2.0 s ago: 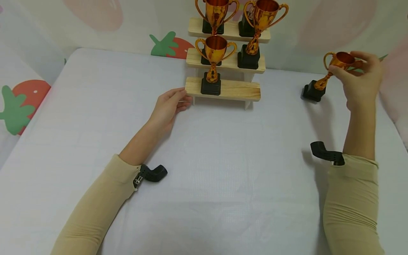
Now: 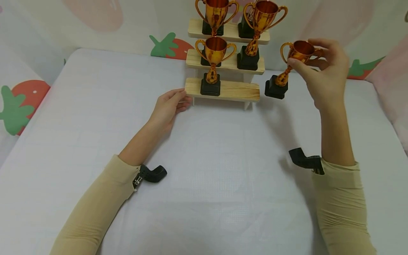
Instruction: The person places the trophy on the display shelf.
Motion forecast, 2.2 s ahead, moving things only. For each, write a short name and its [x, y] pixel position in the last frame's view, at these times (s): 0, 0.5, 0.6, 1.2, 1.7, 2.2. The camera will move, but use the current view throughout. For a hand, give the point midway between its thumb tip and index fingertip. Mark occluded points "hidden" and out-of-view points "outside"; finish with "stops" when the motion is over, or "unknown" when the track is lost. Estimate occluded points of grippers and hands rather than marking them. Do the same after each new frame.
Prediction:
small gold trophy with black base: [288, 70] [277, 71] [275, 71] [265, 71] [257, 70] [253, 70]
right hand: [290, 56] [277, 56] [275, 56] [265, 55] [257, 54] [253, 56]

